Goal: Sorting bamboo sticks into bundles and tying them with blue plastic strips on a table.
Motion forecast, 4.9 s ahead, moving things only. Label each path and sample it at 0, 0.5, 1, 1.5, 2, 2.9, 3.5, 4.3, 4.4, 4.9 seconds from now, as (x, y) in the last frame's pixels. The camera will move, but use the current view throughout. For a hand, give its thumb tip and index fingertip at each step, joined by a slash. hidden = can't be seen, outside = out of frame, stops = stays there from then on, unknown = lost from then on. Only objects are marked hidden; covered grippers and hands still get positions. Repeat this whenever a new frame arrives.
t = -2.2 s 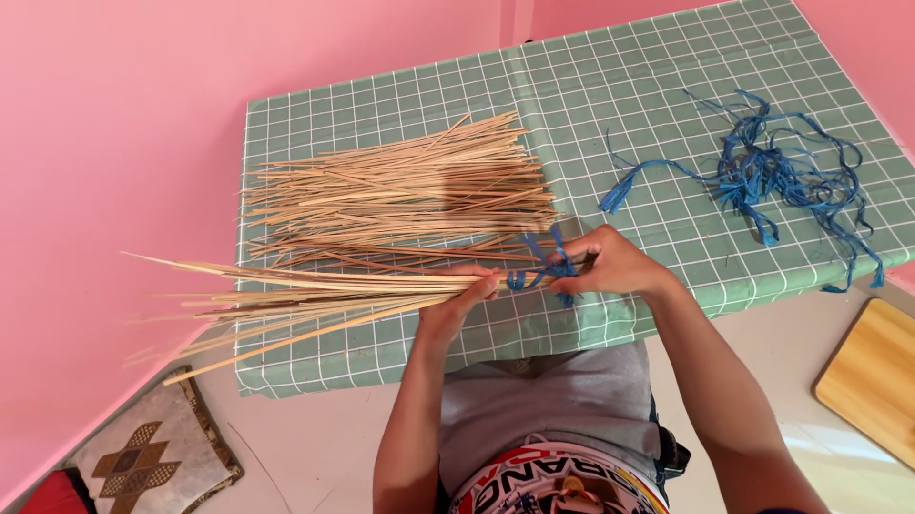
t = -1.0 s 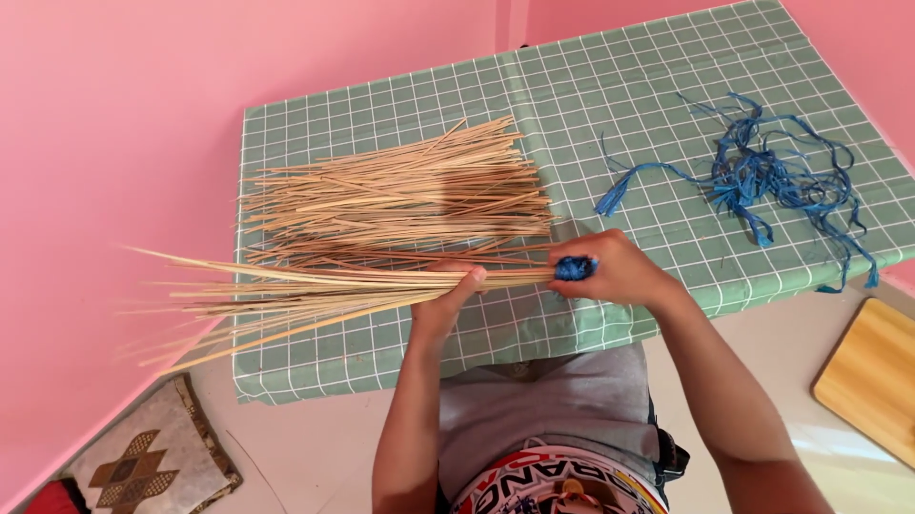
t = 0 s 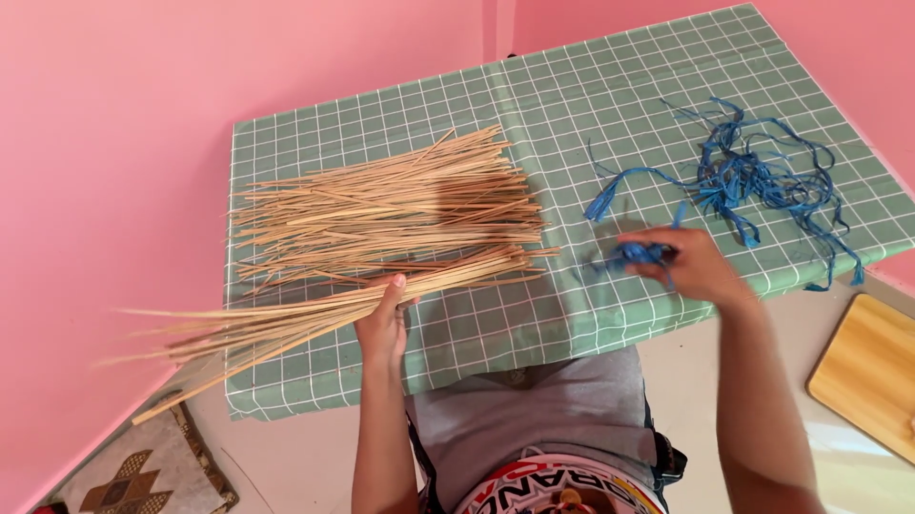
thick bundle of bamboo sticks: (343, 308) (379, 246) (394, 242) hidden hidden hidden hidden hidden hidden hidden
blue plastic strip: (639, 254) (671, 227) (673, 220) (673, 220) (673, 220) (693, 106) (552, 226) (644, 168) (710, 171) (688, 256)
left hand: (399, 281)/(394, 280) (423, 222)/(417, 218) (412, 209)/(458, 247) (421, 264)/(446, 252) (485, 261)/(483, 264) (476, 276)/(478, 270) (498, 240)/(501, 233) (485, 263)/(486, 213) (496, 274)/(492, 214) (455, 262)/(475, 264)
right hand: (628, 276)/(622, 243) (639, 245)/(667, 207) (642, 248)/(674, 214) (634, 251)/(666, 220) (629, 257)/(644, 227) (729, 58)/(729, 44) (579, 204)/(571, 183) (874, 76)/(879, 75) outside (598, 193)/(600, 164)

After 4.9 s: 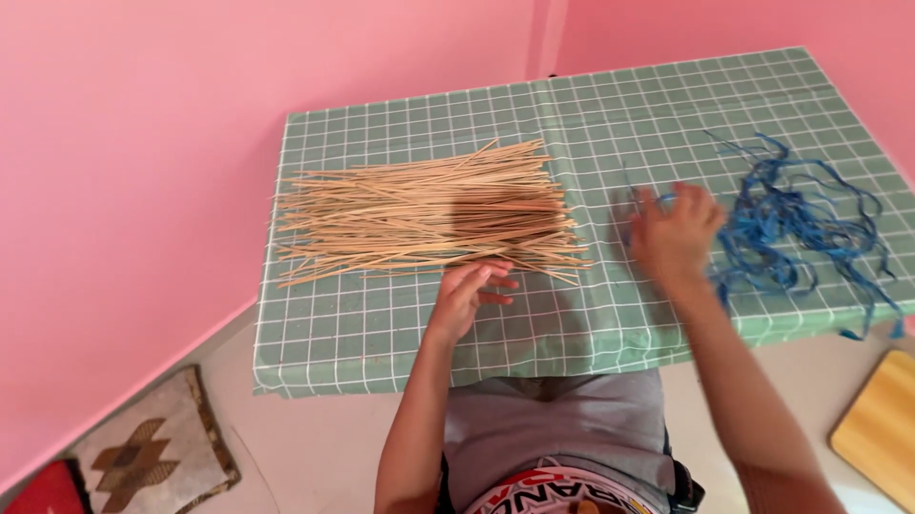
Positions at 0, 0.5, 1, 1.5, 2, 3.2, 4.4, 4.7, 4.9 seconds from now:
thin bundle of bamboo sticks: hidden hidden (444, 266) (419, 277) (434, 274) (431, 274) (422, 267) stops
left hand: (486, 268)/(504, 272) (492, 268)/(482, 296) (470, 256)/(483, 249) (461, 240)/(487, 246) (477, 244)/(498, 252) (474, 241)/(494, 259) (474, 243)/(497, 252) (475, 245)/(499, 250) (476, 243)/(497, 241)
right hand: (634, 215)/(641, 187) (512, 232)/(514, 230) (532, 265)/(516, 261) (559, 247)/(625, 230) (571, 243)/(599, 232) (565, 248)/(590, 238) (560, 245)/(563, 237) (570, 235)/(567, 231) (592, 228)/(592, 224)

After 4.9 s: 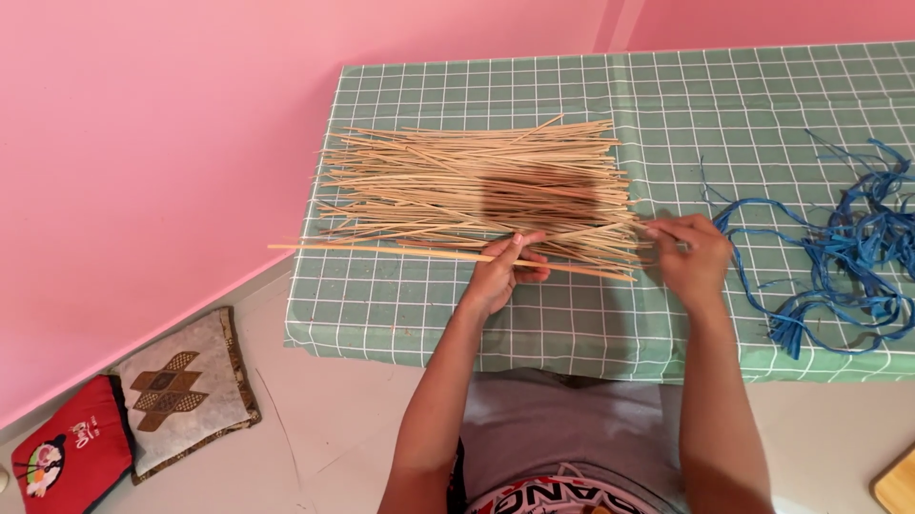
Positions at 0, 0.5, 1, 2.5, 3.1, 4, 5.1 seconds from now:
left hand: (519, 234)/(539, 233) (506, 228)/(535, 238) (496, 226)/(527, 252) (490, 226)/(523, 252) (491, 226)/(522, 252) (484, 226)/(515, 255) (486, 226)/(514, 254)
right hand: (646, 231)/(647, 227) (612, 253)/(619, 232) (628, 260)/(664, 232) (627, 283)/(682, 234) (623, 282)/(644, 242) (614, 261)/(626, 241) (611, 263)/(619, 256)

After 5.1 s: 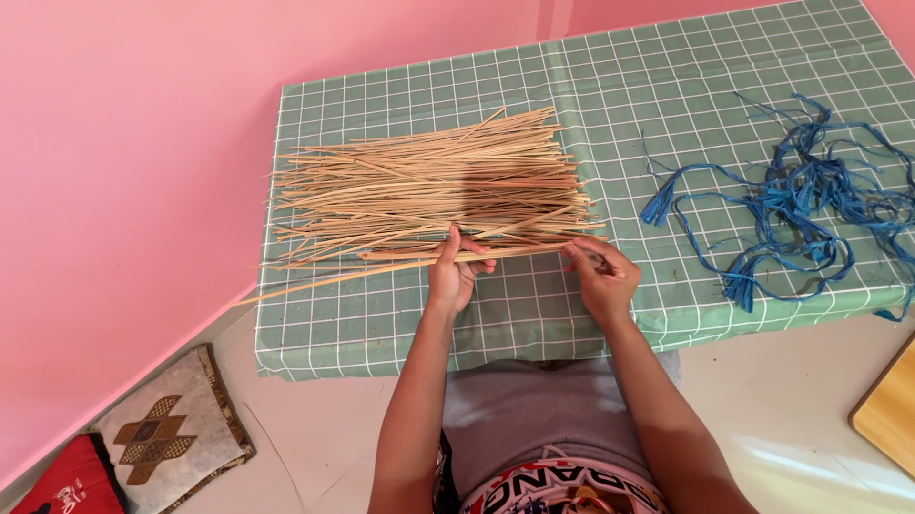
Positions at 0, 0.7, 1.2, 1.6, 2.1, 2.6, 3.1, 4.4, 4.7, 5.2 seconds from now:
left hand: (447, 227)/(479, 251) (437, 223)/(476, 251) (438, 225)/(478, 250) (443, 225)/(485, 232) (466, 225)/(486, 220) (463, 224)/(487, 230) (470, 228)/(485, 238) (471, 225)/(489, 227) stops
right hand: (570, 248)/(577, 240) (570, 207)/(571, 187) (559, 218)/(556, 209) (575, 192)/(574, 193) (544, 233)/(538, 238) (563, 240)/(587, 210) (571, 237)/(582, 226) (557, 219)/(552, 217) (541, 235)/(532, 236) (575, 231)/(576, 215)

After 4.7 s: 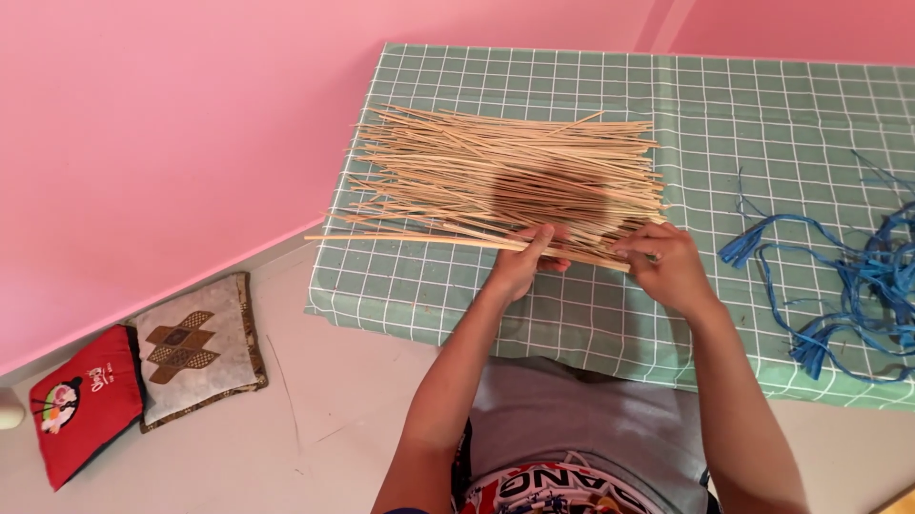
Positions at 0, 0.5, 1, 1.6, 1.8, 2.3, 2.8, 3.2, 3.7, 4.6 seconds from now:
right hand: (620, 249)/(611, 249) (656, 254)/(663, 237) (628, 267)/(635, 254) (668, 244)/(661, 245) (682, 236)/(683, 233) (634, 255)/(631, 248) (649, 263)/(674, 233) (666, 263)/(662, 247) (661, 269)/(688, 262) (680, 259)/(678, 261)

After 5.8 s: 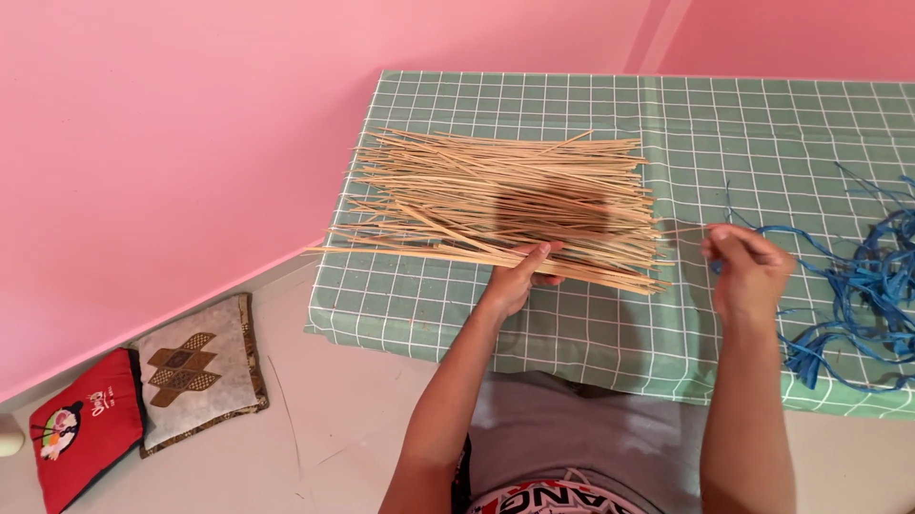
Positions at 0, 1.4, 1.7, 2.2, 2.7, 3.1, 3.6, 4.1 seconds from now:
single bamboo stick: hidden (533, 216) (601, 217) (692, 217) (562, 250) hidden hidden hidden
left hand: (546, 247)/(557, 245) (539, 242)/(554, 252) (537, 240)/(553, 248) (539, 238)/(557, 241) (537, 238)/(554, 234) (528, 237)/(547, 244) (535, 238)/(548, 246) (540, 236)/(554, 245)
right hand: (721, 236)/(721, 228) (675, 244)/(678, 238) (743, 237)/(750, 229) (896, 252)/(895, 256) (706, 253)/(709, 257) (650, 268)/(638, 247) (649, 264)/(645, 266) (610, 218)/(606, 203)

